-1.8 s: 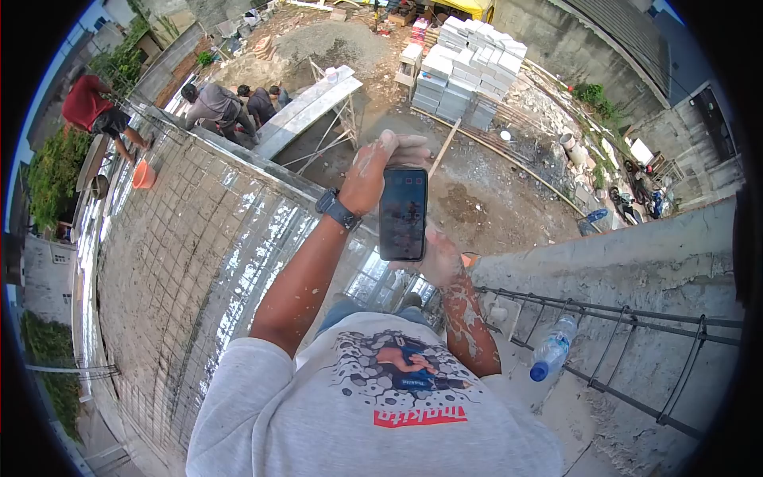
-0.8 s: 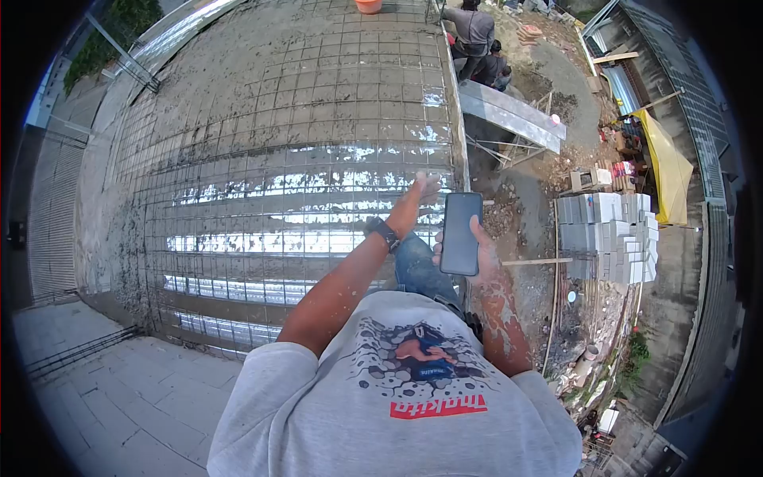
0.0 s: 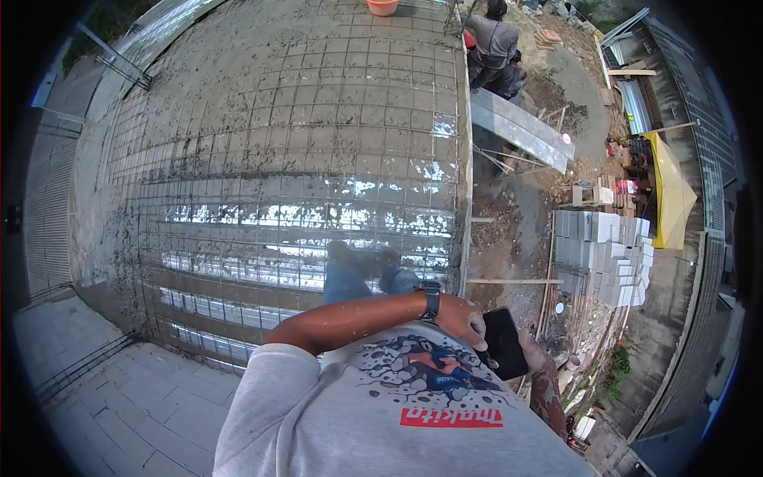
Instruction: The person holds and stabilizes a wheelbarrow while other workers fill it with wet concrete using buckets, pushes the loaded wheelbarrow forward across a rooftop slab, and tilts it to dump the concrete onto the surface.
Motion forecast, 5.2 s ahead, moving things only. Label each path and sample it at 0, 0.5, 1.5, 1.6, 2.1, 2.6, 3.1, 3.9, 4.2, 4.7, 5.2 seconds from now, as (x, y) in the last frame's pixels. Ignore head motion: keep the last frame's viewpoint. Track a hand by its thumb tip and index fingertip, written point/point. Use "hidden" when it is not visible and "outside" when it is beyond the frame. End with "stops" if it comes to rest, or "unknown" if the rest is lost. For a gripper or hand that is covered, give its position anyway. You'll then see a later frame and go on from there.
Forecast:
black smartphone: (504, 343) (441, 275) hidden hidden hidden hidden hidden hidden hidden hidden hidden
left hand: (485, 349)/(475, 346) (410, 261)/(414, 248) (331, 39)/(340, 49) (332, 13)/(339, 26) (278, 9)/(279, 18) outside outside outside outside outside outside
right hand: (505, 342)/(498, 339) (439, 277)/(442, 278) (414, 82)/(410, 103) (391, 58)/(388, 77) outside outside outside outside outside outside outside

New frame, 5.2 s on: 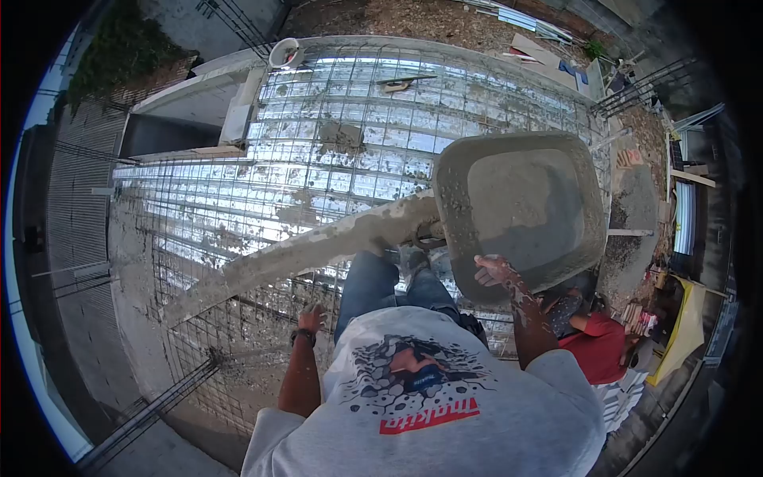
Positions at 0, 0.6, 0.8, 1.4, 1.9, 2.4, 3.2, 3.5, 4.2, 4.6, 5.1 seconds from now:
left hand: (320, 307)/(322, 303) (271, 176)/(276, 179) (282, 187)/(287, 192) (313, 111)/(317, 117) (367, 42)/(365, 50) (495, 12)/(488, 16) (642, 94)/(637, 94) (653, 116)/(648, 115) (672, 180)/(669, 182) (654, 207)/(654, 219) (643, 227)/(641, 239)
right hand: (476, 257)/(478, 265) (466, 196)/(465, 209) (462, 198)/(463, 210) (477, 215)/(471, 220) (513, 125)/(505, 131) (544, 128)/(536, 130) (630, 131)/(621, 131) (627, 135)/(620, 133) (622, 111)/(617, 109) (629, 133)/(618, 124) (622, 136)/(622, 127)

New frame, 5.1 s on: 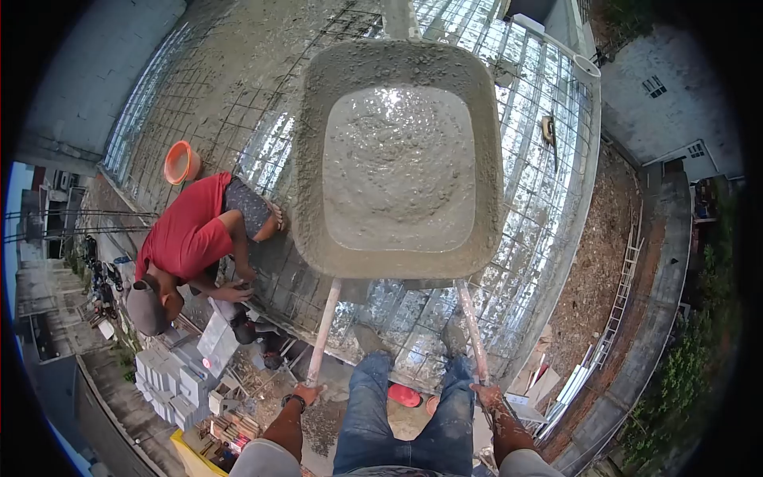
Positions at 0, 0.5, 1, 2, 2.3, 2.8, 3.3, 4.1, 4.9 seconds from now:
concrete-coated wheelbarrow: (397, 163) (397, 163) (400, 91) (404, 93) (407, 91) (403, 91) (406, 99) (407, 94) (399, 93)
left hand: (324, 392)/(308, 389) (275, 354)/(261, 348) (305, 317)/(292, 317) (331, 304)/(312, 304) (329, 303)/(310, 304) (345, 309)/(309, 305) (357, 323)/(327, 321) (312, 376)/(304, 371) (321, 413)/(318, 409)
right hand: (476, 385)/(487, 392) (444, 377)/(450, 390) (491, 317)/(504, 325) (497, 298)/(503, 308) (496, 296)/(507, 308) (505, 284)/(505, 310) (503, 280)/(507, 305) (481, 308)/(494, 309) (426, 346)/(437, 335)

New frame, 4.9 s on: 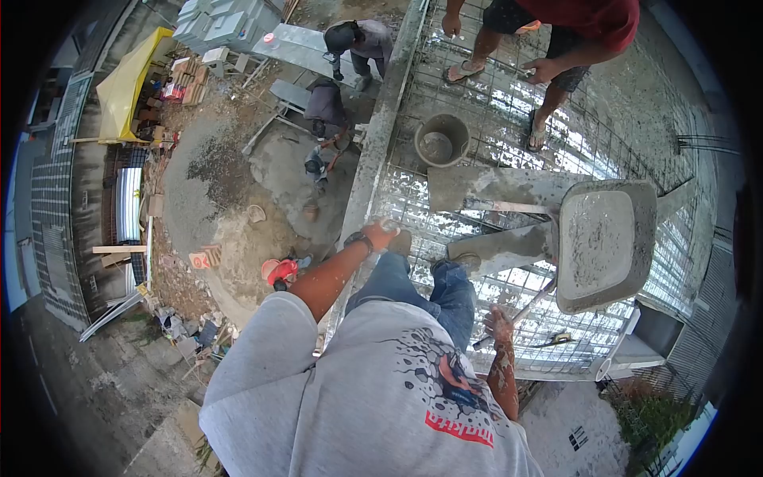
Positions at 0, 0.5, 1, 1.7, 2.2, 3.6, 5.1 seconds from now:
left hand: (400, 232)/(384, 218) (435, 226)/(419, 211) (404, 236)/(386, 224) (403, 241)/(389, 234) (411, 242)/(394, 230) (441, 239)/(437, 219) (438, 229)/(427, 215)
right hand: (495, 308)/(492, 309) (515, 307)/(511, 307) (496, 285)/(497, 286) (493, 271)/(495, 270) (494, 298)/(495, 297) (471, 325)/(469, 326) (490, 326)/(487, 324)

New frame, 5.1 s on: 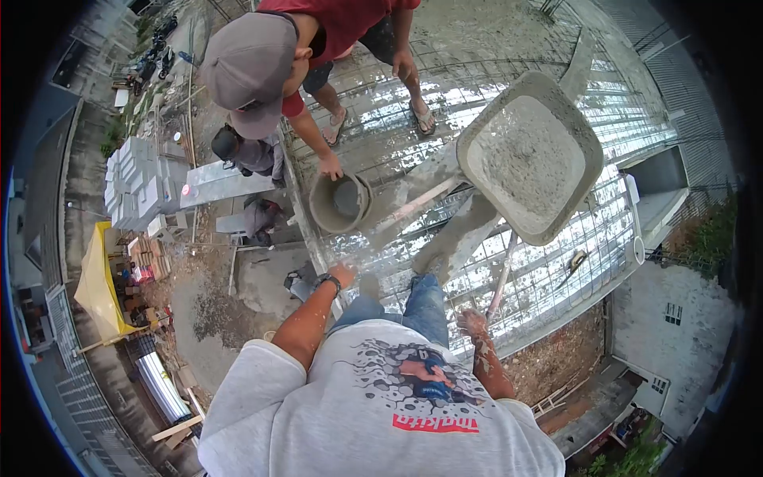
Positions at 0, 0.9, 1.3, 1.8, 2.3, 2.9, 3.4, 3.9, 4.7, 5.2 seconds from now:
left hand: (357, 269)/(346, 264) (326, 296)/(321, 293) (326, 296)/(321, 294) (334, 287)/(325, 284) (334, 295)/(325, 291) (333, 290)/(328, 286) (336, 295)/(331, 290) (334, 292)/(326, 290) (340, 297)/(334, 294) (342, 297)/(334, 296)
right hand: (464, 312)/(461, 312) (443, 294)/(445, 296) (448, 310)/(448, 310) (446, 311)/(446, 313) (443, 312)/(444, 314) (444, 314)/(444, 315) (443, 312)/(443, 314) (447, 313)/(447, 314) (442, 306)/(445, 307) (443, 299)/(445, 301)

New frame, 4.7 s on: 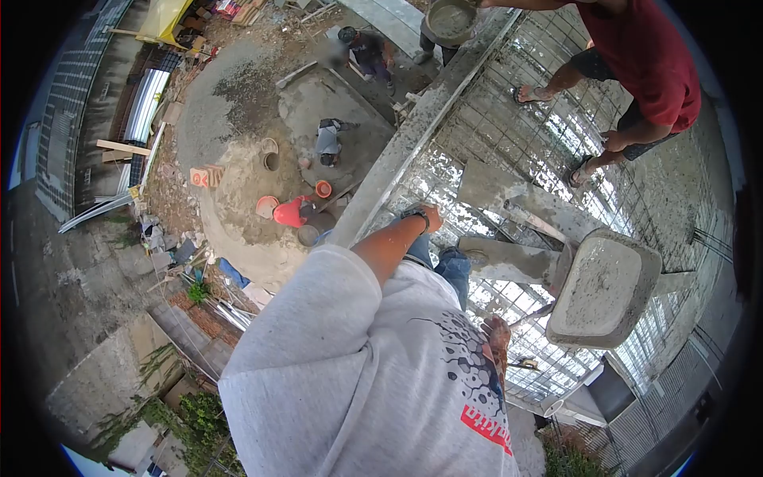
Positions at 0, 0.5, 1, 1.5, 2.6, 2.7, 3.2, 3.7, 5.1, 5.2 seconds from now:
left hand: (443, 221)/(434, 209) (440, 221)/(430, 209) (451, 216)/(443, 205) (468, 210)/(463, 201) (475, 214)/(476, 197) (494, 223)/(495, 198) (516, 261)/(514, 241) (433, 198)/(430, 190) (452, 198)/(447, 193) (452, 196)/(447, 191)
right hand: (496, 315)/(493, 316) (503, 312)/(499, 313) (489, 320)/(485, 318) (463, 322)/(456, 320) (473, 332)/(468, 327) (478, 334)/(475, 342) (501, 315)/(498, 316) (494, 312)/(489, 313) (489, 323)/(483, 319) (485, 322)/(481, 320)

